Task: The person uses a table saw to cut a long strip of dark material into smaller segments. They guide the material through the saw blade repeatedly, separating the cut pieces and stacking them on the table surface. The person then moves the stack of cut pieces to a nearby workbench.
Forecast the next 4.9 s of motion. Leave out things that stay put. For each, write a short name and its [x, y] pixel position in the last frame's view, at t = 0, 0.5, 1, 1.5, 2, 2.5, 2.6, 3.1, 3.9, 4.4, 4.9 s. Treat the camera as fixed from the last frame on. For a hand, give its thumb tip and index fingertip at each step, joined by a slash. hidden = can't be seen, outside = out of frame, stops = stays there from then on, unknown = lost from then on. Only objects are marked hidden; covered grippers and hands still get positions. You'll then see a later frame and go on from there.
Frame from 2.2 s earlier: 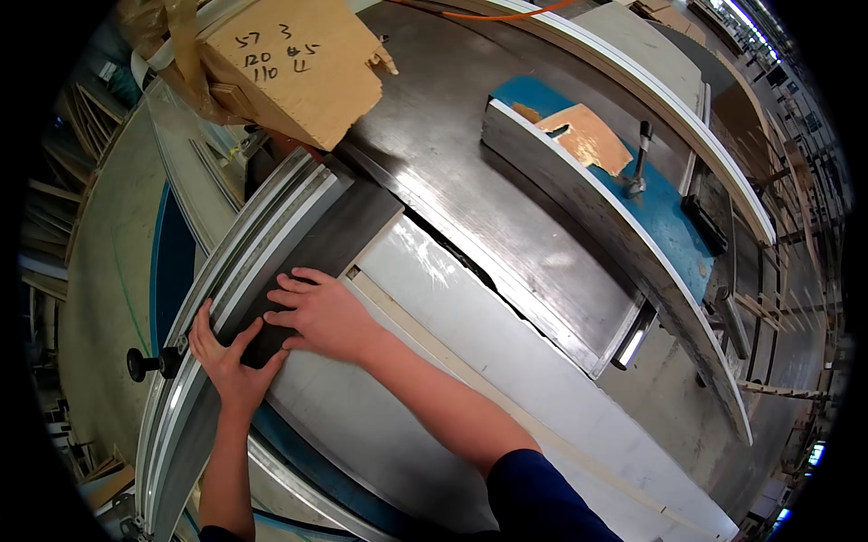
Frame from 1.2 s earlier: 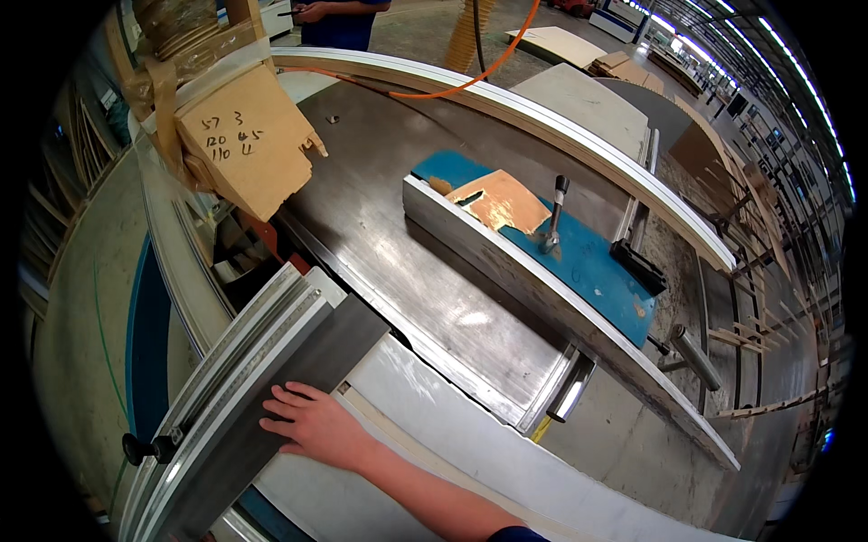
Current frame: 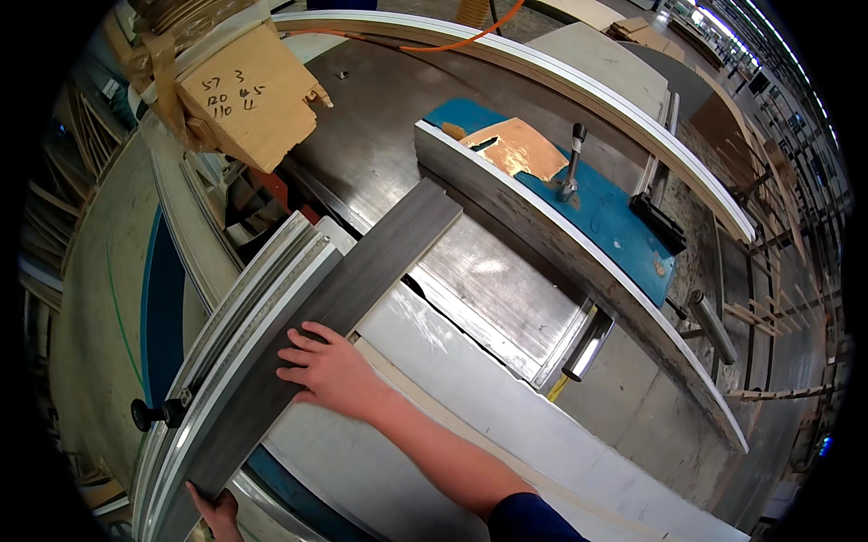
long dark wood-grain strip: [289, 350] [297, 329] [297, 324] [298, 331] [264, 387] [251, 401] [249, 399] [238, 367] [204, 348] [202, 382] [217, 422]
sliding saw table with aluminium crosscut fence: [220, 344] [220, 344] [220, 344] [225, 338] [205, 380] [201, 378] [199, 377] [186, 353] [171, 309] [177, 320] [192, 372]
left hand: [188, 477]/[197, 469] [189, 474]/[201, 466] [184, 475]/[196, 464] [201, 475]/[214, 473] [280, 409]/[259, 377] [284, 409]/[266, 384] [281, 408]/[263, 383] [264, 388]/[248, 364] [232, 342]/[221, 320] [237, 353]/[227, 336] [233, 473]/[231, 472]
right hand: [301, 404]/[283, 374] [307, 395]/[291, 365] [292, 409]/[271, 372] [301, 400]/[277, 364] [306, 390]/[286, 354] [286, 358]/[293, 352] [284, 355]/[289, 350] [266, 334]/[273, 326] [242, 290]/[246, 283] [252, 296]/[254, 291] [272, 341]/[275, 336]

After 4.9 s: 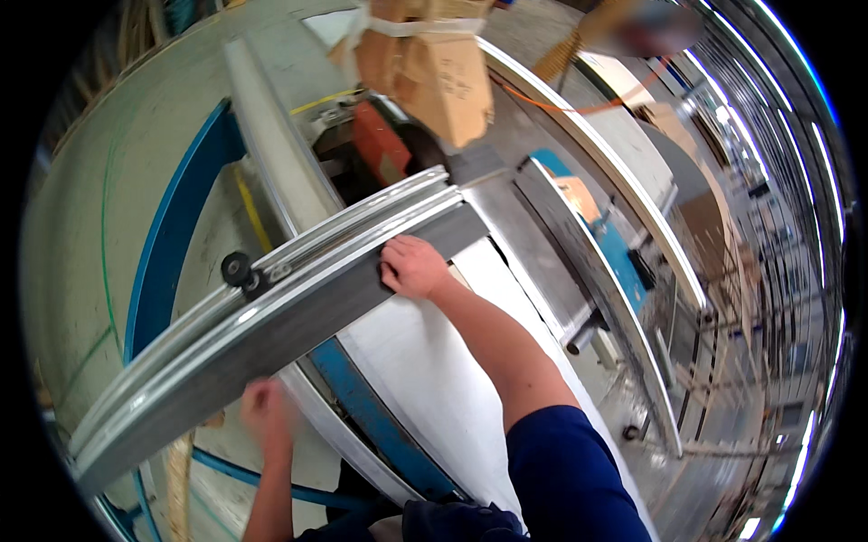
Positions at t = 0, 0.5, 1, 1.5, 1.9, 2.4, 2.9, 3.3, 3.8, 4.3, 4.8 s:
long dark wood-grain strip: [287, 328] [297, 329] [327, 311] [340, 300] [340, 297] [344, 299] [357, 303] [362, 286] [348, 250] [301, 253] [286, 287]
sliding saw table with aluminium crosscut fence: [287, 271] [298, 282] [298, 282] [298, 282] [298, 282] [298, 281] [318, 281] [317, 268] [302, 231] [281, 209] [283, 228]
left hand: [279, 386]/[273, 386] [188, 382]/[200, 375] [210, 373]/[222, 368] [210, 369]/[222, 368] [208, 372]/[222, 368] [212, 370]/[228, 370] [361, 323]/[346, 283] [373, 308]/[368, 287] [352, 279]/[348, 258] [344, 253]/[338, 233] [359, 270]/[352, 251]
right hand: [384, 266]/[392, 263] [375, 289]/[385, 284] [352, 297]/[363, 291] [370, 287]/[382, 281] [373, 284]/[384, 280] [388, 276]/[399, 272] [394, 278]/[404, 274] [387, 271]/[397, 267] [367, 242]/[377, 237] [356, 219]/[365, 213] [372, 233]/[379, 227]

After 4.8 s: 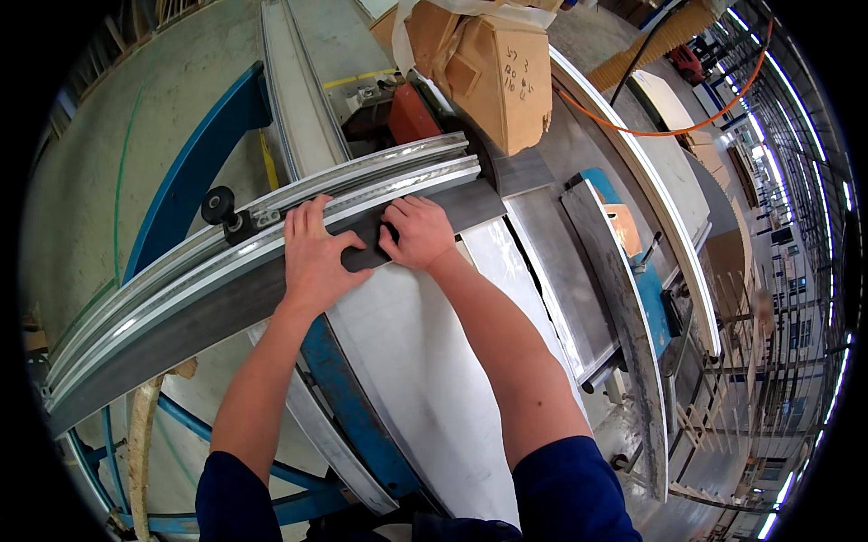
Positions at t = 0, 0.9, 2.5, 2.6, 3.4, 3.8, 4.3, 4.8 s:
long dark wood-grain strip: [278, 282] [287, 324] [327, 299] [326, 301] [352, 301] [351, 278] [324, 255] [275, 278]
sliding saw table with aluminium crosscut fence: [278, 217] [289, 275] [290, 274] [289, 275] [300, 281] [305, 255] [290, 216] [283, 206]
left hand: [362, 271]/[357, 249] [171, 371]/[181, 366] [197, 355]/[214, 352] [197, 355]/[214, 353] [369, 323]/[368, 285] [367, 304]/[364, 279] [352, 272]/[349, 246] [358, 262]/[349, 235]
right hand: [383, 229]/[392, 223] [400, 278]/[412, 277] [383, 285]/[395, 282] [386, 283]/[398, 280] [392, 278]/[403, 277] [387, 261]/[398, 259] [372, 230]/[382, 226] [381, 220]/[385, 216]

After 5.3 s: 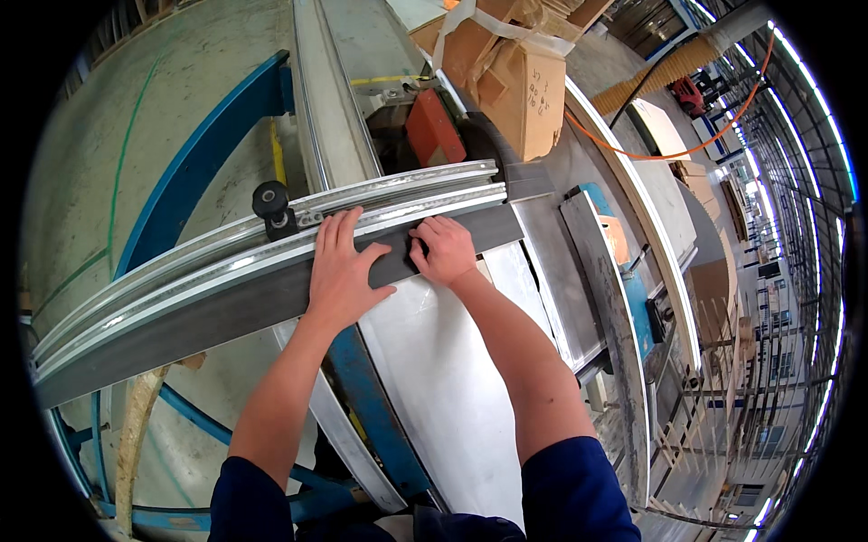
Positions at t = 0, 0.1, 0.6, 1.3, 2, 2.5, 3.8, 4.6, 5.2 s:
long dark wood-grain strip: [285, 291] [287, 302] [304, 300] [343, 285] [346, 279] [353, 279] [372, 252] [302, 233] [297, 267]
sliding saw table with aluminium crosscut fence: [319, 215] [328, 227] [315, 246] [312, 245] [308, 243] [308, 245] [324, 222] [315, 173] [320, 203]
left hand: [388, 284]/[381, 258] [380, 314]/[371, 295] [177, 334]/[190, 326] [204, 319]/[216, 318] [203, 319]/[220, 321] [204, 320]/[221, 325] [379, 283]/[383, 256] [374, 233]/[376, 210] [384, 268]/[386, 243]
right hand: [418, 241]/[419, 238] [426, 251]/[426, 247] [420, 269]/[430, 268] [399, 272]/[410, 269] [404, 270]/[413, 264] [413, 268]/[423, 266] [405, 246]/[414, 241] [397, 203]/[406, 198] [409, 230]/[415, 226]

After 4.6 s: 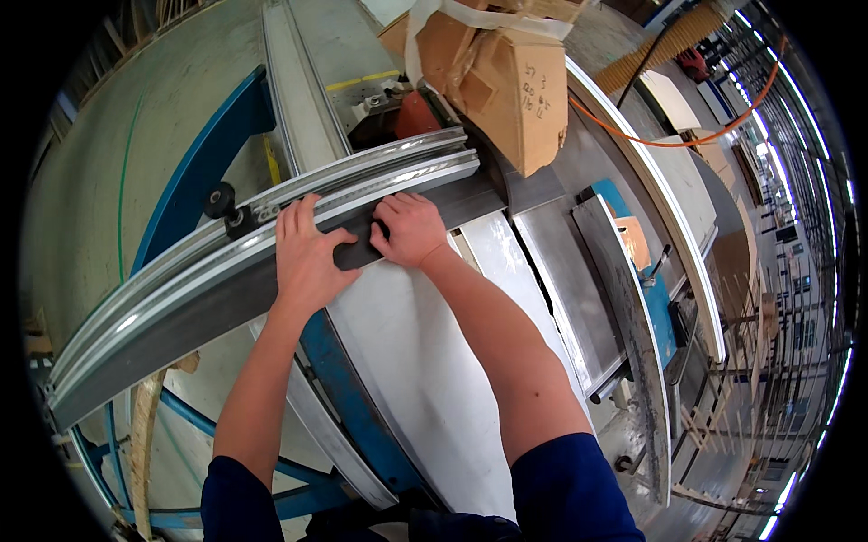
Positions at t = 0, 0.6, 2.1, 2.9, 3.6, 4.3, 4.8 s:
long dark wood-grain strip: [275, 279] [276, 316] [336, 316] [346, 309] [365, 322] [364, 290] [345, 263]
sliding saw table with aluminium crosscut fence: [278, 211] [286, 247] [297, 285] [296, 286] [311, 298] [305, 273] [291, 233]
left hand: [352, 268]/[351, 242] [368, 305]/[365, 279] [208, 366]/[219, 362] [213, 365]/[229, 366] [317, 352]/[305, 340] [354, 269]/[334, 248] [338, 235]/[323, 214]
right hand: [375, 227]/[385, 221] [391, 259]/[397, 252] [391, 300]/[401, 298] [402, 295]/[411, 290] [406, 296]/[420, 296] [395, 276]/[407, 274] [381, 243]/[394, 242]

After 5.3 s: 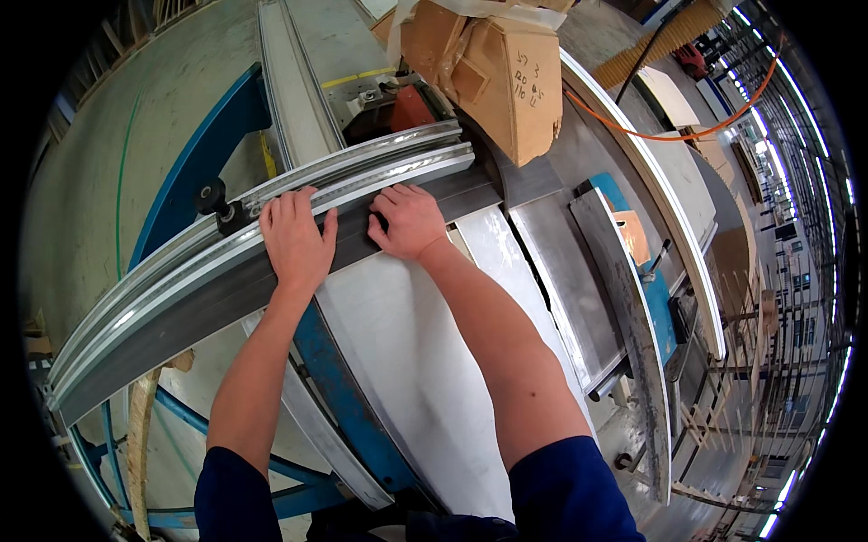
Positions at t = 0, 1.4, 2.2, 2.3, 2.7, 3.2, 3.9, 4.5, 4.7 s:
long dark wood-grain strip: [278, 271] [295, 327] [317, 320] [318, 320] [327, 314] [338, 317] [351, 291] [327, 258] [292, 261]
sliding saw table with aluminium crosscut fence: [271, 207] [285, 277] [284, 279] [284, 279] [283, 282] [284, 295] [286, 274] [269, 227] [263, 210]
left hand: [329, 209]/[311, 188] [196, 363]/[210, 355] [207, 360]/[222, 359] [208, 360]/[224, 359] [210, 363]/[229, 357] [241, 392]/[238, 385] [339, 270]/[318, 248] [320, 230]/[302, 206] [317, 215]/[299, 192]
right hand: [372, 217]/[381, 213] [371, 301]/[383, 298] [397, 284]/[405, 281] [397, 285]/[405, 281] [400, 286]/[410, 283] [404, 284]/[418, 282] [396, 270]/[409, 265] [379, 230]/[392, 226] [374, 215]/[386, 212]

